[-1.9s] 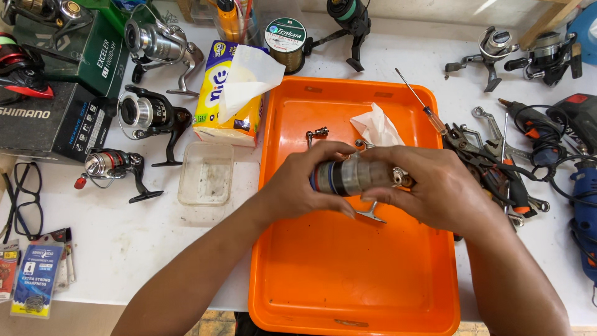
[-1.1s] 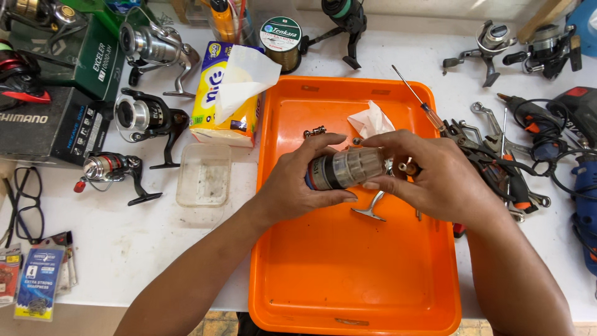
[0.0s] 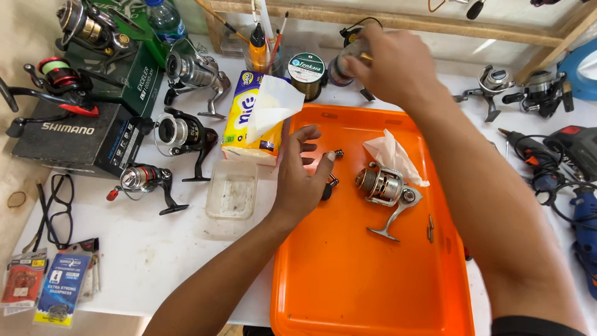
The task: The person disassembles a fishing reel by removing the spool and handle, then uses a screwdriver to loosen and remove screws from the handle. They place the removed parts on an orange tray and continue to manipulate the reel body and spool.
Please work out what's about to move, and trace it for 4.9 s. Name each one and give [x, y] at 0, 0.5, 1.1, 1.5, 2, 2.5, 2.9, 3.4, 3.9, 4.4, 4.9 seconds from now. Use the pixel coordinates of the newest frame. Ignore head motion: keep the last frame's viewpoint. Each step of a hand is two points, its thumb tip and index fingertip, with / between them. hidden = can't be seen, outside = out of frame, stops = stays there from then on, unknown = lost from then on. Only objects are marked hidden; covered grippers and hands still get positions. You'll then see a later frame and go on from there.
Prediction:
translucent screwdriver bit case: [349, 63] [338, 83] stops
black and orange screwdriver: [368, 58] hidden hidden hidden hidden hidden [355, 252] [385, 205] [449, 202] [437, 219] [426, 232]
left hand: [330, 154]/[315, 131] [335, 156]/[335, 151] [343, 160]/[336, 162] [352, 161]/[340, 171] [357, 173]/[346, 172] [352, 183]/[344, 177] [337, 197]/[334, 170] [340, 197]/[334, 172] [345, 191]/[338, 167] [349, 188]/[341, 170] [353, 186]/[343, 174]
right hand: [347, 61]/[366, 41] [327, 81]/[355, 62] [356, 251]/[357, 249] [350, 260]/[354, 256] [347, 258]/[351, 250] [349, 257]/[351, 247] [354, 256]/[360, 249] [382, 213]/[373, 204] [452, 213]/[446, 203] [450, 222]/[447, 223] [444, 232]/[431, 231]

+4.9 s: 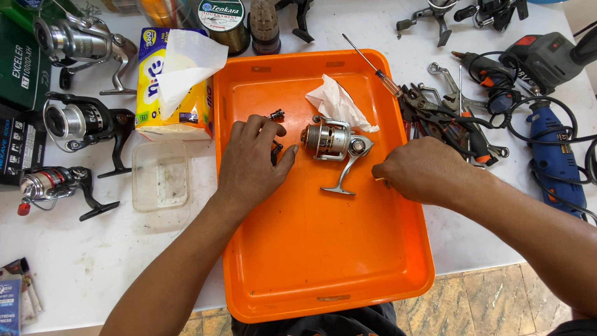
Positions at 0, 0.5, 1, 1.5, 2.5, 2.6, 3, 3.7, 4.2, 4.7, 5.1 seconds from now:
black and orange screwdriver: [381, 179] [380, 182] [383, 179] [372, 153] [340, 142] [340, 142] [352, 147] [347, 152] [348, 145] [360, 128] [364, 122]
small metal screwdriver bit: hidden hidden hidden [343, 173] [313, 159] [312, 159] [307, 146] [309, 147] [310, 147] [326, 111] [322, 109]
reel crank handle with black knob: [275, 140] [275, 140] [275, 140] [275, 140] [275, 140] [275, 140] [275, 140] [275, 140] [275, 140] [272, 126] [277, 118]
left hand: [295, 146]/[282, 134] [285, 144]/[278, 126] [287, 151]/[274, 120] [317, 177]/[317, 167] [313, 166]/[314, 161] [316, 166]/[313, 159] [301, 146]/[303, 144] [307, 159]/[308, 159] [311, 156]/[304, 140] [272, 153]/[265, 110] [270, 135]/[270, 100]
right hand: [397, 176]/[386, 177] [394, 177]/[394, 176] [388, 182]/[383, 175] [352, 167]/[344, 162] [320, 151]/[320, 149] [320, 151]/[319, 148] [336, 155]/[333, 139] [332, 163]/[325, 156] [327, 158]/[317, 139] [352, 130]/[346, 113] [350, 127]/[349, 109]

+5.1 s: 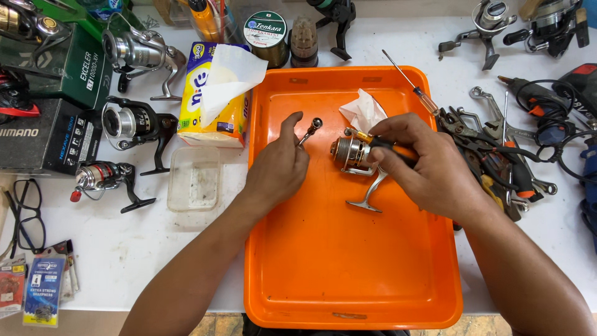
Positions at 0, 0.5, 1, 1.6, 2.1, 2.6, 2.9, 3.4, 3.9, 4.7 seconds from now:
black and orange screwdriver: [392, 148] [415, 166] [430, 225] [394, 254] [439, 239] [443, 239] [440, 232] [434, 197] [430, 220] [416, 216]
small metal screwdriver bit: [350, 133] [351, 136] [355, 211] [337, 217] [359, 207] [366, 208] [366, 205] [365, 203] [360, 198] [354, 189]
reel crank handle with black knob: [305, 137] [311, 173] [316, 206] [313, 204] [326, 198] [341, 199] [342, 198] [344, 197] [341, 195] [330, 185]
left hand: [297, 151]/[300, 117] [306, 175]/[332, 157] [323, 222]/[339, 194] [326, 207]/[316, 212] [322, 212]/[341, 201] [330, 216]/[361, 199] [336, 220]/[363, 198] [336, 217]/[362, 196] [331, 213]/[360, 192] [337, 208]/[346, 179]
right hand: [377, 152]/[378, 134] [395, 180]/[390, 151] [412, 233]/[409, 208] [370, 252]/[369, 236] [416, 244]/[418, 216] [417, 238]/[421, 215] [418, 230]/[418, 209] [419, 198]/[412, 189] [412, 222]/[410, 199] [396, 220]/[393, 202]

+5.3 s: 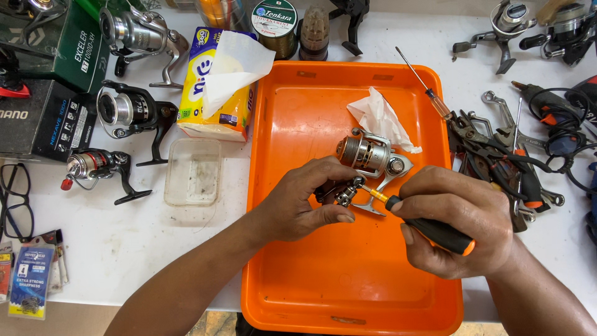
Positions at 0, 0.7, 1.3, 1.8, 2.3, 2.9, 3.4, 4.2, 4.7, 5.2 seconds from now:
black and orange screwdriver: [429, 225] [433, 222] [433, 220] [443, 211] [450, 209] [452, 207] [444, 206] [450, 201] [447, 203] [442, 184]
small metal screwdriver bit: [366, 189] [369, 189] [368, 191] [370, 190] [379, 199] [381, 199] [375, 203] [382, 203] stops
reel crank handle with black knob: [343, 191] [344, 192] [345, 192] [345, 193] [355, 197] [356, 200] [356, 201] stops
left hand: [352, 216]/[358, 181] [353, 219]/[359, 182] [351, 211]/[361, 183] [350, 215]/[363, 184] [357, 217]/[364, 184] [357, 221]/[367, 188] [357, 222]/[367, 190] [357, 222]/[371, 191] [354, 221]/[370, 189] [355, 230]/[371, 201]
right hand: [407, 223]/[399, 207] [412, 219]/[406, 204] [414, 219]/[405, 205] [423, 217]/[413, 196] [431, 213]/[420, 200] [431, 208]/[421, 198] [424, 211]/[416, 200] [430, 206]/[422, 195] [425, 209]/[418, 194] [427, 188]/[416, 184]

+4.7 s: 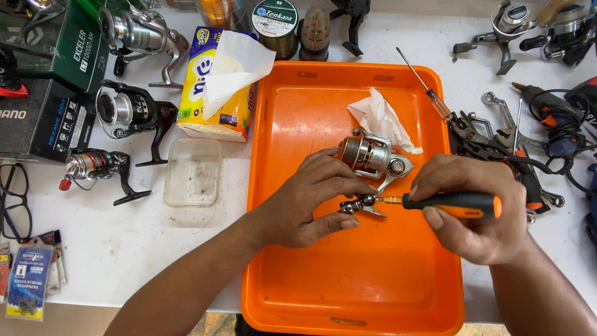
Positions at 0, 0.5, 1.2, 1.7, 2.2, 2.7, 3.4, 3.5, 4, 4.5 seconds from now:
black and orange screwdriver: [448, 204] [443, 185] [432, 182] [398, 176] [395, 187] [421, 153] [444, 210] [437, 211] [414, 209] [427, 199]
small metal screwdriver bit: [379, 199] [380, 202] [390, 135] [395, 123] [400, 126] [393, 110] [374, 191] [370, 188] [361, 186] [363, 184]
reel crank handle with black knob: [357, 203] [358, 206] [344, 181] [346, 183] [349, 185] [359, 198] [349, 195] [349, 194] [347, 189] [347, 187]
left hand: [355, 222]/[371, 190] [356, 231]/[372, 202] [342, 186]/[353, 169] [347, 190]/[352, 175] [354, 199]/[353, 193] [361, 210]/[363, 208] [356, 198]/[355, 199] [356, 198]/[352, 198] [356, 197]/[354, 193] [352, 197]/[352, 191]
right hand: [426, 210]/[419, 195] [428, 190]/[417, 185] [401, 190]/[391, 184] [353, 194]/[377, 162] [354, 205]/[381, 175] [381, 174]/[403, 144] [440, 219]/[425, 192] [427, 218]/[417, 191] [397, 208]/[391, 195] [419, 202]/[406, 183]

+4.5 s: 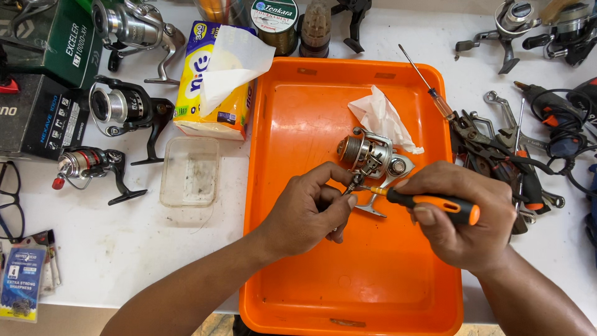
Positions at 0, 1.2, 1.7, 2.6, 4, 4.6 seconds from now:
black and orange screwdriver: [431, 204] [505, 155] [431, 208] [356, 237] [366, 251] [366, 251]
small metal screwdriver bit: [365, 188] hidden hidden [333, 213] [336, 222] [336, 222]
reel crank handle with black knob: [348, 190] [338, 165] [320, 105] [295, 106] stops
silver spinning reel with bronze spool: [374, 156] [374, 156] [374, 156] [374, 156] [371, 150] [334, 146]
left hand: [353, 200]/[353, 194] [337, 176]/[346, 164] [304, 117]/[313, 108] [329, 133]/[324, 135] [317, 148]/[313, 143] [324, 163]/[320, 111]
right hand: [424, 208]/[409, 187] [484, 154]/[477, 118] [415, 210]/[408, 184] [352, 237]/[350, 216] [364, 180]/[374, 124] [324, 173]/[324, 122]

